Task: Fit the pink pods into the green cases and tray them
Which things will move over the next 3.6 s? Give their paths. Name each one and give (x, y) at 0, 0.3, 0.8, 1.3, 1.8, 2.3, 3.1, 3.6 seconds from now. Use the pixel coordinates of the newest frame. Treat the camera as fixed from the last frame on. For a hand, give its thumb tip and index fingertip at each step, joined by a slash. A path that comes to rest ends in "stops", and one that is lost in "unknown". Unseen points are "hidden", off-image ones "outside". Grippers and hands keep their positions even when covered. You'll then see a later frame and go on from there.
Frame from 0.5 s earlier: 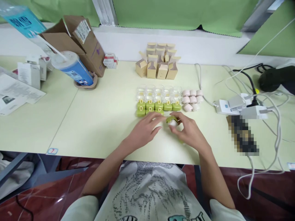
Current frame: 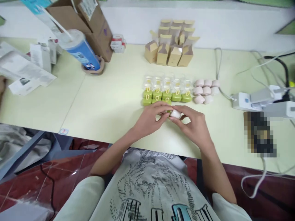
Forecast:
green case with yellow loop: (167, 113) (165, 115) (173, 117) (171, 112) (171, 107) (180, 107) (177, 104) (178, 104)
pale pink pod: (176, 114) (174, 115) (179, 108) (218, 98) stops
left hand: (168, 113)/(175, 111) (166, 115)/(169, 114) (174, 121)/(177, 105) (167, 115)/(174, 111) (165, 113)/(173, 104) (166, 112)/(181, 101) (144, 100)/(145, 91) (147, 96)/(145, 89)
right hand: (171, 117)/(170, 109) (172, 118)/(166, 110) (177, 111)/(180, 102) (217, 99)/(222, 94) (225, 96)/(229, 89) (177, 109)/(176, 103) (176, 106)/(179, 101) (185, 117)/(187, 109)

